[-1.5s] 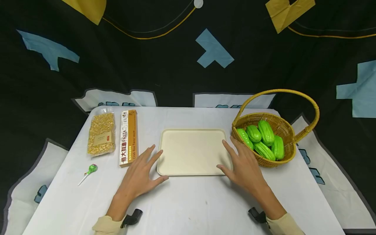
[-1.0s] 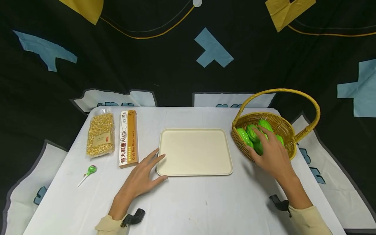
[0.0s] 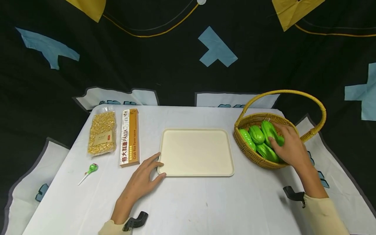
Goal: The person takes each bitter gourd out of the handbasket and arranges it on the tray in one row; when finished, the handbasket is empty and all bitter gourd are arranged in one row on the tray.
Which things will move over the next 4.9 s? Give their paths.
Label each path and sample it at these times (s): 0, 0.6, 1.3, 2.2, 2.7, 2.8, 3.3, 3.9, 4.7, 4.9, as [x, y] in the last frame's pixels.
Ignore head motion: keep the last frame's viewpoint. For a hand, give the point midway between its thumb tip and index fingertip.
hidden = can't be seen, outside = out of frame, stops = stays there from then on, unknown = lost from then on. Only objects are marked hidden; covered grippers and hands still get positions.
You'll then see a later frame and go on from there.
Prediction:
green bitter gourd: [269, 132] [269, 132] [269, 133] [270, 132] [270, 131] [270, 131] [268, 132] [256, 136] [228, 143] [223, 144]
right hand: [266, 131] [264, 129] [264, 130] [265, 131] [266, 131] [266, 131] [263, 132] [252, 137] [225, 144] [220, 145]

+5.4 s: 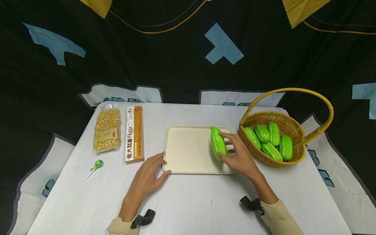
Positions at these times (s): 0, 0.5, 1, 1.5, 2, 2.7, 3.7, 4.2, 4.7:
green bitter gourd: [219, 143] [206, 145] [194, 146] [185, 143] [178, 141] [172, 139] stops
right hand: [214, 144] [201, 144] [189, 144] [179, 140] [172, 139] [168, 135] [171, 134] [181, 131] [201, 131]

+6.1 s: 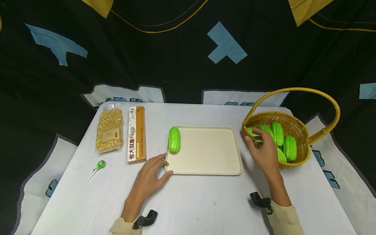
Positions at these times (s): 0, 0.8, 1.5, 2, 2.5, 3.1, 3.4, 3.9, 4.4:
right hand: [244, 133] [262, 129] [261, 126] [259, 127] [261, 127] [261, 131] stops

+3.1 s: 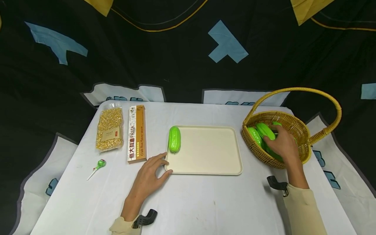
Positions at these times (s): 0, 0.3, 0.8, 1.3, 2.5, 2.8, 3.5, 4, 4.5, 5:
green bitter gourd: [266, 132] [266, 131] [267, 130] [265, 130] [238, 137] [233, 139] [214, 140] [205, 140] [198, 140] [193, 139]
right hand: [262, 131] [263, 131] [264, 128] [263, 130] [236, 139] [230, 140] [211, 140] [202, 139] [195, 138] [190, 137]

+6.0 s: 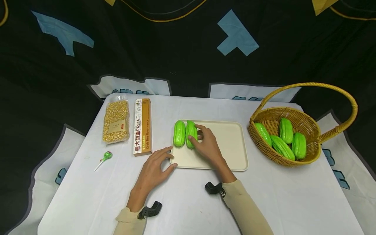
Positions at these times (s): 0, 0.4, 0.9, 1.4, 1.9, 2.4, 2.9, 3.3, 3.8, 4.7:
right hand: [188, 131] [187, 131] [190, 131] [196, 129] [200, 130] [209, 133] [218, 134] [228, 134] [239, 132] [256, 129]

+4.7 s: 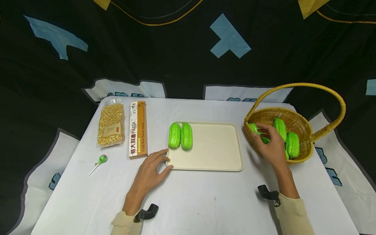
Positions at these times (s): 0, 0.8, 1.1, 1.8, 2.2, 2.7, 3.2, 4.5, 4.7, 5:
green bitter gourd: [256, 131] [256, 131] [255, 131] [256, 131] [257, 131] [260, 131] [264, 131] [260, 133] [256, 135] [252, 136]
right hand: [250, 129] [252, 126] [252, 126] [250, 127] [250, 127] [254, 124] [258, 122] [256, 122] [252, 124] [248, 126]

